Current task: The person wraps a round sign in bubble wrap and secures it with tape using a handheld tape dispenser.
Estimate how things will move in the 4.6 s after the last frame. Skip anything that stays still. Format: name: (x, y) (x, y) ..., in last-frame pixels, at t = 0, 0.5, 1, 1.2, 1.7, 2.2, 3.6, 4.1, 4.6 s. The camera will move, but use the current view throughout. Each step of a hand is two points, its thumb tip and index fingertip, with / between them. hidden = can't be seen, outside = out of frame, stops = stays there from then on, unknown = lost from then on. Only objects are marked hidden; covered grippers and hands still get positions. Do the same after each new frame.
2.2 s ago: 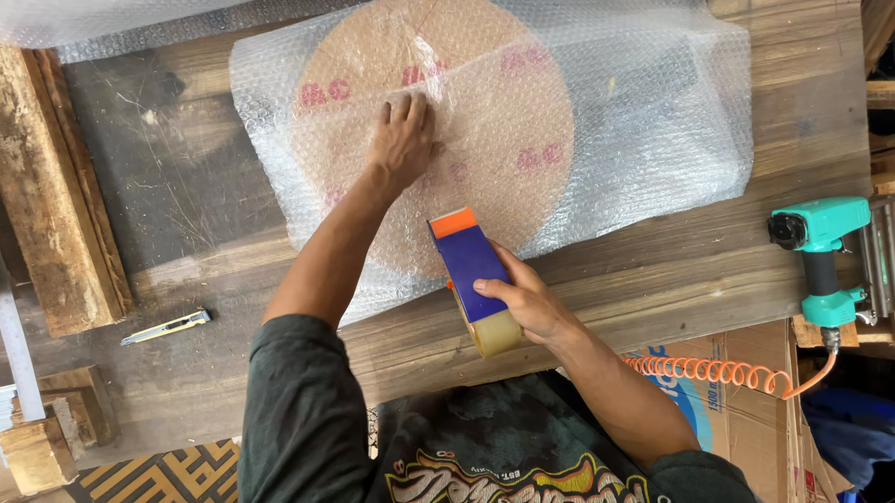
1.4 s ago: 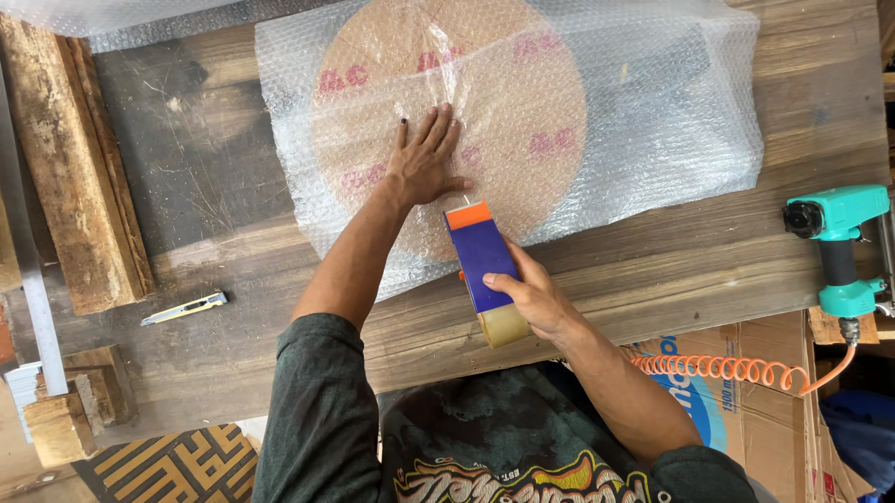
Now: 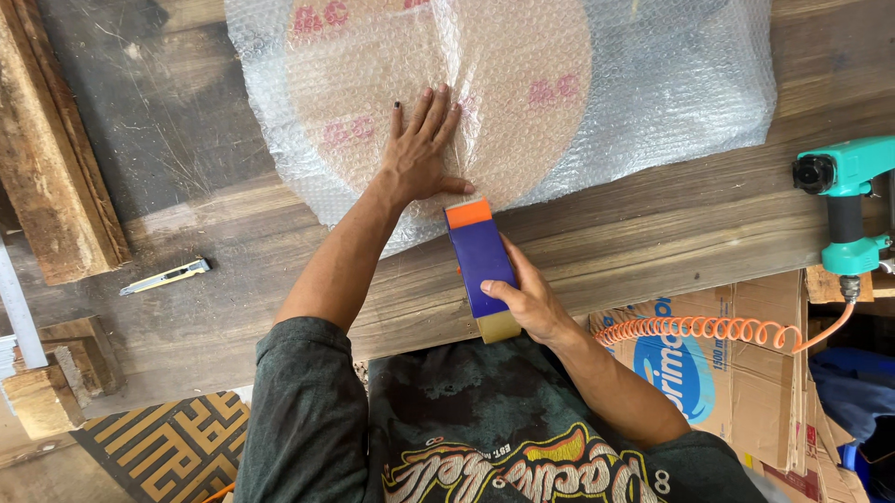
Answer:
orange and blue tape dispenser: (484, 268) (492, 283) (500, 282) (501, 282) (502, 283) (502, 284) (518, 324) (513, 318) (511, 304)
round sign in bubble wrap: (439, 77) (439, 77) (439, 77) (439, 77) (442, 91) (440, 82) (439, 119) (439, 110) (440, 94)
left hand: (477, 192)/(459, 102) (459, 189)/(454, 142) (464, 264)/(471, 232) (467, 260)/(468, 222) (460, 252)/(455, 210) (446, 228)/(448, 196) (466, 255)/(440, 224) (470, 252)/(437, 250) (470, 236)/(437, 232)
right hand: (486, 285)/(491, 233) (495, 305)/(498, 250) (498, 304)/(507, 244) (499, 304)/(508, 245) (500, 306)/(508, 247) (500, 308)/(507, 246) (521, 349)/(523, 285) (519, 344)/(521, 283) (515, 328)/(519, 268)

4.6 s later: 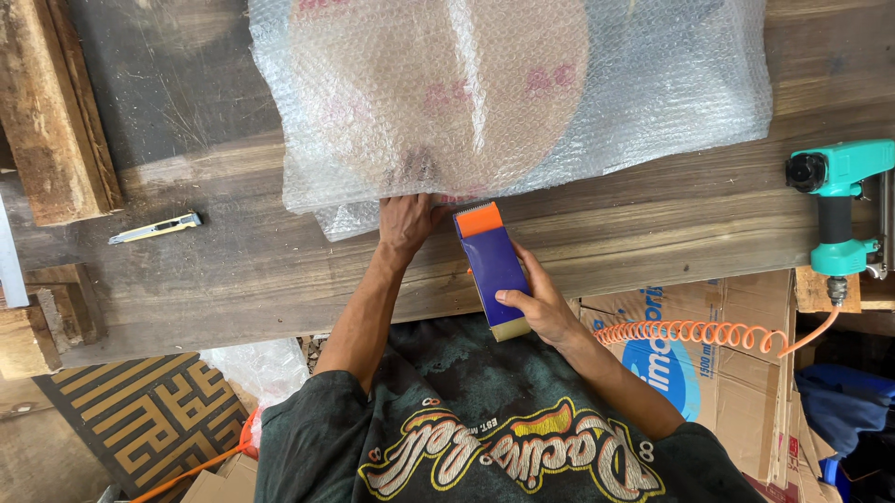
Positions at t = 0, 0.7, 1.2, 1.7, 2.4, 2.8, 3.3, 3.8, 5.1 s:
left hand: (459, 202)/(426, 195) (446, 202)/(417, 191) (441, 214)/(401, 168) (413, 211)/(366, 174) (410, 202)/(412, 219) (454, 218)/(441, 193) (449, 217)/(424, 184) (477, 187)/(483, 154) (476, 210)/(479, 145)
right hand: (496, 292)/(505, 235) (495, 290)/(504, 234) (487, 279)/(498, 236) (493, 278)/(500, 234) (492, 275)/(500, 233) (498, 278)/(505, 235) (484, 269)/(494, 230) (482, 262)/(494, 224) (483, 254)/(489, 239)

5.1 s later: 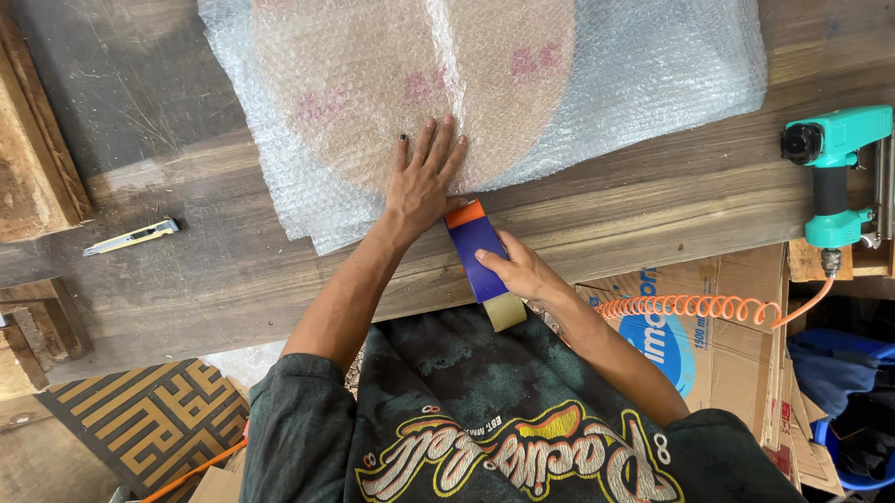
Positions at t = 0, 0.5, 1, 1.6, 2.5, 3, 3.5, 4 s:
orange and blue tape dispenser: (482, 263) (484, 254) (495, 267) (525, 242) (479, 167) (215, 187) (174, 162) (182, 165)
left hand: (467, 205)/(466, 138) (464, 195)/(464, 139) (463, 199)/(467, 137) (449, 185)/(452, 129) (442, 220)/(384, 159) (285, 256)/(232, 260) (259, 271)/(206, 270) (262, 203)/(228, 192)
right hand: (476, 252)/(481, 234) (468, 246)/(480, 209) (474, 254)/(487, 231) (517, 277)/(529, 212) (478, 226)/(475, 143) (257, 244)/(196, 191) (215, 213)/(161, 180) (229, 145)/(254, 142)

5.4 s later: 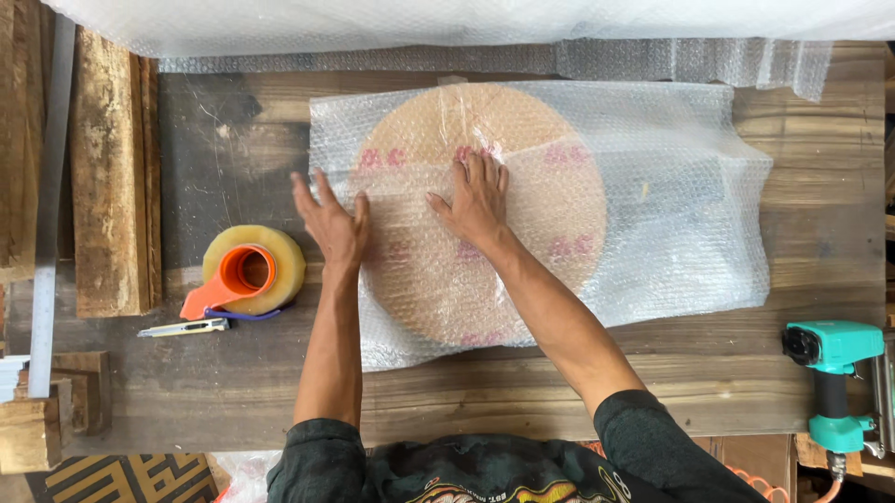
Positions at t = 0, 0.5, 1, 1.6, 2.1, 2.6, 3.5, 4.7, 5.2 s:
round sign in bubble wrap: (478, 214) (478, 215) (477, 216) (472, 214) (486, 216) (525, 222) (541, 228) (647, 306) (637, 314)
left hand: (357, 199)/(304, 167) (373, 191)/(343, 180) (372, 191)/(347, 182) (369, 193)/(348, 187) (383, 207)/(361, 207) (428, 259)/(404, 263) (459, 194)/(432, 146) (550, 338)/(529, 291) (550, 426)/(573, 367)
right hand: (429, 198)/(454, 158) (420, 139)/(439, 87) (403, 130)/(440, 90) (497, 299)/(551, 263) (511, 298)/(560, 266) (563, 286)/(606, 242) (432, 337)/(459, 285) (571, 425)/(579, 372) (554, 415)/(565, 373)

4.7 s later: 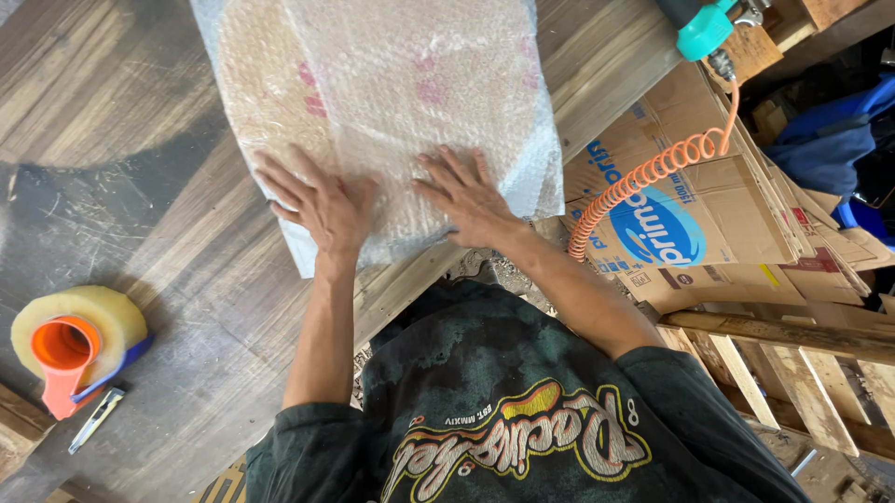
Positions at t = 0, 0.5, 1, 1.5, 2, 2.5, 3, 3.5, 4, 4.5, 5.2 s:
orange and blue tape dispenser: (77, 349) (77, 349) (77, 349) (77, 349) (77, 349) (77, 349) (77, 349) (105, 336) (165, 326) (258, 257) (377, 180)
round sign in bubble wrap: (385, 63) (393, 82) (390, 100) (387, 104) (384, 107) (363, 100) stops
left hand: (356, 175)/(276, 150) (427, 248)/(401, 183) (418, 245)/(402, 187) (409, 235)/(404, 190) (402, 233)/(402, 182) (375, 270)/(346, 212) (229, 383)/(179, 410) (247, 387)/(207, 402) (204, 393)/(121, 419) (236, 305)/(241, 288) (350, 222)/(348, 214)
right hand: (450, 231)/(407, 182) (438, 235)/(408, 194) (430, 236)/(405, 195) (426, 237)/(409, 195) (429, 234)/(408, 192) (383, 276)/(354, 215) (219, 355)/(162, 333) (178, 357)/(111, 341) (220, 336)/(182, 318) (280, 284)/(247, 225) (371, 205)/(368, 116)

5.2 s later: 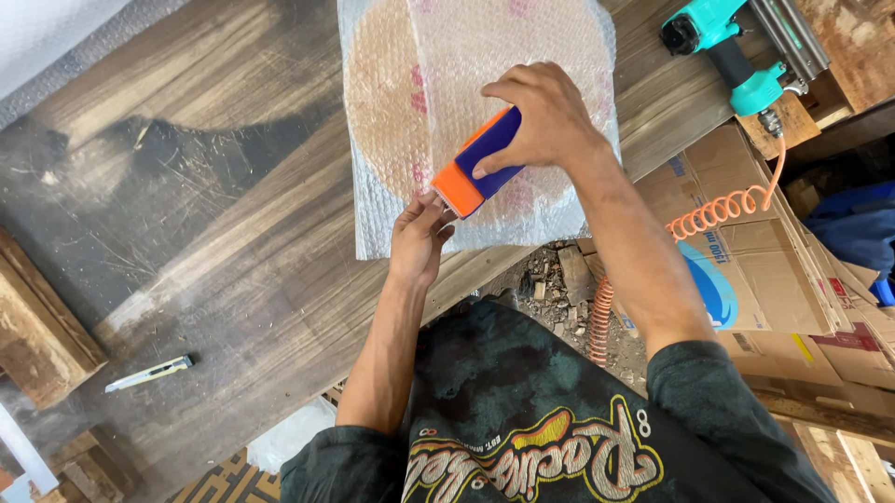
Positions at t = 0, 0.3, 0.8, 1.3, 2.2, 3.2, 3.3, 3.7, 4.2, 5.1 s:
orange and blue tape dispenser: (485, 158) (505, 152) (525, 131) (505, 130) (509, 214) (559, 222) (558, 221) (554, 231) (543, 264) (556, 267)
round sign in bubble wrap: (478, 87) (478, 87) (478, 87) (478, 87) (478, 87) (468, 155) (468, 152) (468, 151) (481, 166) (481, 166)
left hand: (442, 201)/(441, 194) (450, 197)/(453, 193) (473, 217)/(470, 214) (474, 269)/(474, 269) (470, 250)/(459, 255) (457, 244)/(425, 252) (457, 238)/(434, 248) (460, 247)/(461, 246) (479, 252)/(472, 243) (502, 265)/(496, 258)
right hand: (475, 179)/(484, 107) (483, 138)/(578, 105) (535, 103)/(531, 101) (485, 130)/(513, 86) (494, 260)/(511, 200) (542, 263)/(567, 217) (542, 264)/(568, 216) (541, 264)/(564, 220) (536, 293)/(557, 253) (553, 286)/(571, 256)

